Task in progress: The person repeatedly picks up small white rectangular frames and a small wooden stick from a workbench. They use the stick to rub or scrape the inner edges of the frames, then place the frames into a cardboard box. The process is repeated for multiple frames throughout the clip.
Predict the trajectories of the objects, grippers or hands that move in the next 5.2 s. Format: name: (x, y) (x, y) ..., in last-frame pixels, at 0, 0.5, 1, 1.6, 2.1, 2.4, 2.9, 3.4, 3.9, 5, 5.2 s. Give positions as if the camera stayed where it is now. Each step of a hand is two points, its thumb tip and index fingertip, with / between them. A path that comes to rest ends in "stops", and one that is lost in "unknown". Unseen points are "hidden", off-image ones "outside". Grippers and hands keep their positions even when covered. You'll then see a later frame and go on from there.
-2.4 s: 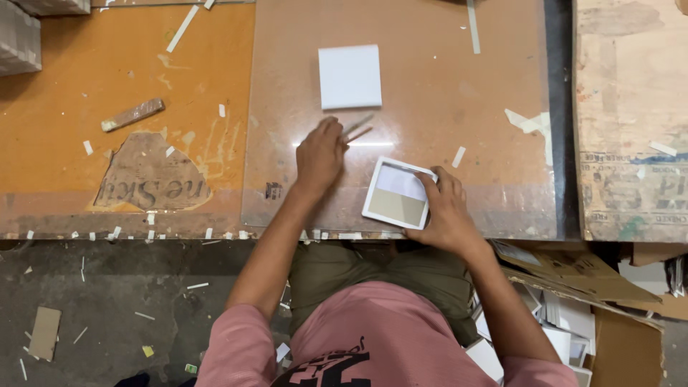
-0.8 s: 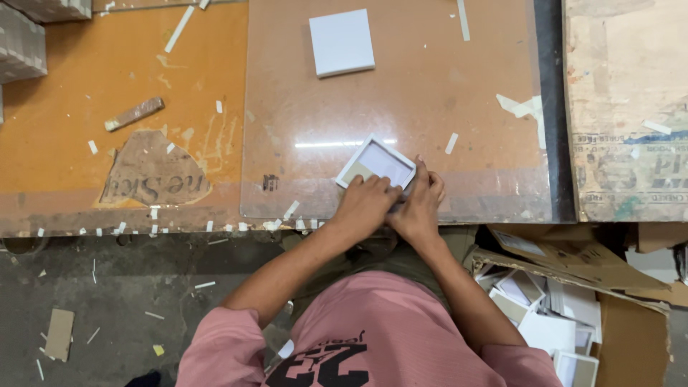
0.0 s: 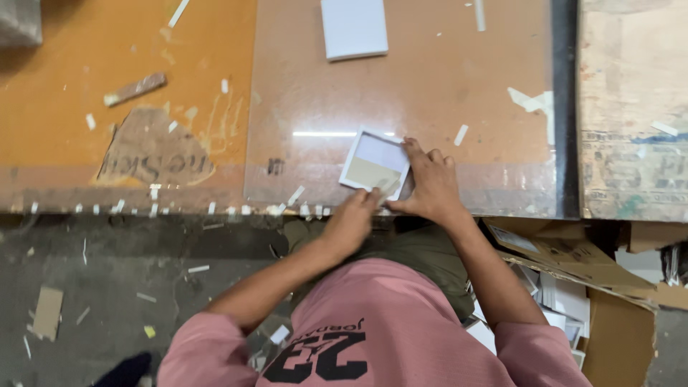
small flat wooden stick: (376, 195) (315, 165) (369, 136) (373, 114) (337, 158) (364, 180) (347, 132) (335, 118) (384, 172) (403, 201) (394, 184)
white square cardboard frame: (376, 166) (399, 159) (374, 168) (380, 162) (386, 155) (384, 155) (379, 159) (389, 146) (376, 152) (386, 158) (373, 157)
left hand: (371, 209)/(378, 195) (313, 175)/(310, 166) (382, 140)/(389, 124) (378, 127)/(388, 119) (361, 155)/(367, 141) (367, 199)/(379, 186) (349, 139)/(349, 120) (348, 116)/(344, 123) (401, 172)/(391, 154) (417, 212)/(408, 166) (396, 196)/(395, 178)
right hand: (390, 207)/(408, 144) (438, 150)/(428, 172) (354, 198)/(410, 149) (368, 196)/(418, 150) (371, 195)/(420, 152) (376, 198)/(417, 145) (383, 178)/(401, 152) (413, 159)/(417, 161) (389, 208)/(391, 177) (394, 204)/(400, 156) (383, 188)/(386, 161)

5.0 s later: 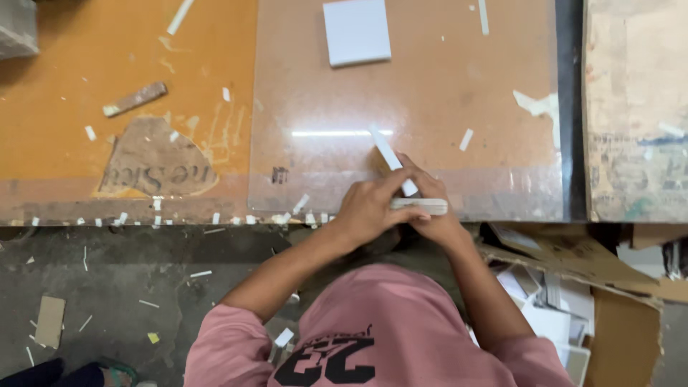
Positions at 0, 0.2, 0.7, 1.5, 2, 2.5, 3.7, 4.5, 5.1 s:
small flat wooden stick: (409, 205) (399, 189) (381, 166) (307, 126) (325, 151) (301, 137) (324, 161) (364, 220) (335, 177)
white square cardboard frame: (391, 163) (378, 163) (383, 173) (387, 187) (570, 340) hidden (549, 321) stops
white square cardboard frame: (357, 32) (357, 32) (357, 32) (357, 32) (357, 32) (353, 36) (360, 180) (364, 183) (361, 176)
left hand: (424, 216)/(413, 171) (402, 201)/(400, 183) (386, 172)/(378, 141) (330, 125)/(323, 133) (335, 151)/(323, 138) (308, 140)/(296, 134) (339, 167)/(329, 150) (369, 223)/(355, 221) (335, 174)/(332, 174)
right hand: (399, 209)/(404, 161) (388, 193)/(390, 166) (383, 194)/(389, 167) (391, 205)/(394, 179) (606, 337)/(640, 346) (337, 55)/(392, 14) (349, 212)/(354, 173) (357, 243)/(350, 175) (357, 216)/(353, 188)

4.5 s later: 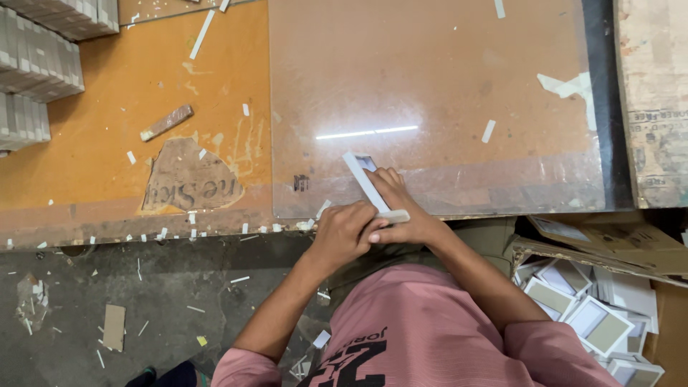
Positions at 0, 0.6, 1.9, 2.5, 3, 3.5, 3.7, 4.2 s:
small flat wooden stick: (378, 218) (346, 176) (359, 183) (354, 191) (338, 168) (321, 154) (332, 145) (327, 159)
white square cardboard frame: (368, 183) (363, 176) (357, 181) (354, 174) (359, 195) (373, 145) (371, 143) (385, 142)
left hand: (384, 221)/(369, 220) (346, 173)/(343, 173) (363, 184)/(363, 167) (354, 192)/(353, 181) (351, 169)/(349, 164) (321, 155)/(319, 153) (339, 149)/(337, 135) (349, 162)/(357, 151)
right hand: (372, 242)/(363, 172) (372, 214)/(366, 186) (376, 207)/(372, 184) (375, 210)/(371, 199) (377, 221)/(382, 215) (373, 192)/(372, 151) (386, 186)/(383, 162) (391, 178)/(391, 166)

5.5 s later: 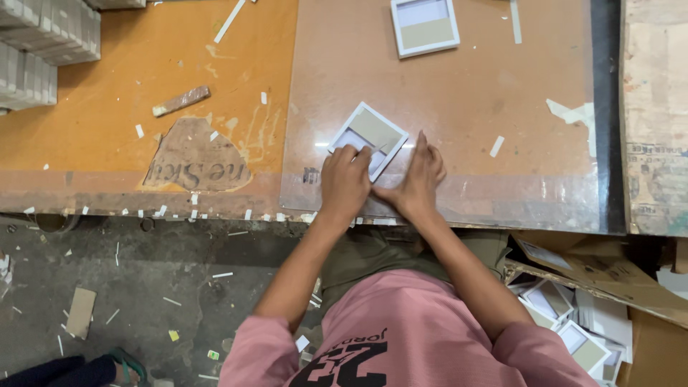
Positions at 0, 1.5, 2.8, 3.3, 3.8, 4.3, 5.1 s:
small flat wooden stick: (357, 151) (374, 123) (331, 121) (352, 139) (353, 158) (368, 194) (308, 153)
white square cardboard frame: (369, 142) (355, 143) (370, 129) (368, 129) (364, 133) (348, 165) hidden
left hand: (366, 163)/(370, 150) (373, 125)/(373, 115) (357, 116)/(356, 102) (358, 151)/(360, 139) (370, 173)/(379, 165) (390, 216)/(397, 211) (326, 145)/(325, 140)
right hand: (372, 188)/(424, 133) (383, 174)/(404, 84) (381, 164)/(398, 130) (391, 155)/(398, 128) (400, 157)/(407, 137) (318, 154)/(342, 115) (470, 169)/(492, 139)

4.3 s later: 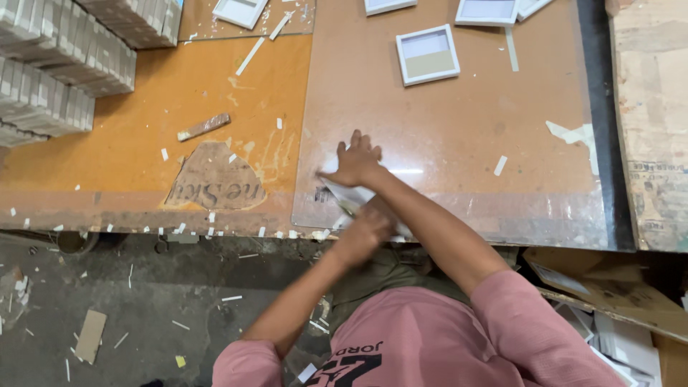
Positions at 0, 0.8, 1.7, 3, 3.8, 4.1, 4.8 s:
small flat wooden stick: (368, 218) (311, 179) (384, 169) (404, 207) (393, 216) (385, 216) (311, 153)
white square cardboard frame: (427, 55) (427, 55) (412, 184) (399, 183) (361, 202) (365, 202) (371, 199)
left hand: (389, 239)/(396, 235) (327, 171)/(327, 167) (382, 177)/(385, 158) (401, 210)/(413, 192) (401, 217)/(397, 204) (387, 223)/(384, 205) (322, 143)/(319, 140)
right hand: (320, 180)/(344, 145) (462, 193)/(481, 165) (420, 167)/(406, 173) (409, 216)/(401, 206) (382, 242)/(380, 236) (376, 236)/(374, 222) (373, 216)/(374, 199)

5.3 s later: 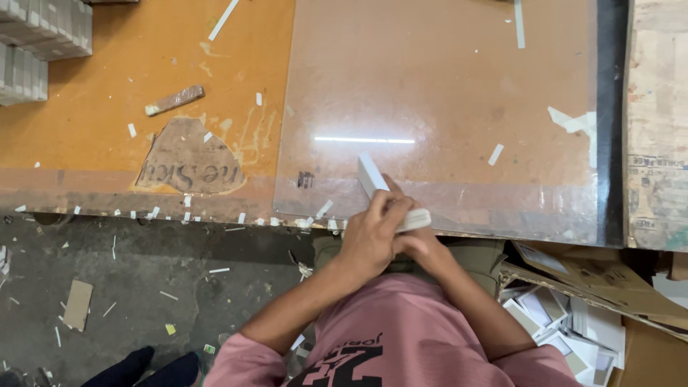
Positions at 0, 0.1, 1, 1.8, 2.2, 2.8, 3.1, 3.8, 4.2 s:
small flat wooden stick: (400, 223) (397, 209) (367, 167) (355, 154) (383, 158) (430, 165) (397, 181) (363, 174) (408, 140)
white square cardboard frame: (375, 183) (381, 183) (405, 166) (397, 183) (417, 174) (414, 170) (411, 171) (431, 164) (439, 168)
left hand: (423, 242)/(408, 198) (402, 218)/(401, 199) (370, 182)/(378, 159) (370, 176)/(383, 165) (389, 168)/(392, 154) (430, 164)/(433, 157) (416, 194)/(423, 188) (379, 174)/(394, 158) (428, 146)/(445, 136)
right hand: (376, 228)/(383, 180) (376, 217)/(383, 178) (388, 213)/(393, 161) (386, 220)/(415, 176) (398, 212)/(454, 165) (411, 205)/(456, 167) (415, 202)/(459, 173) (460, 171)/(471, 153) (427, 197)/(475, 140)

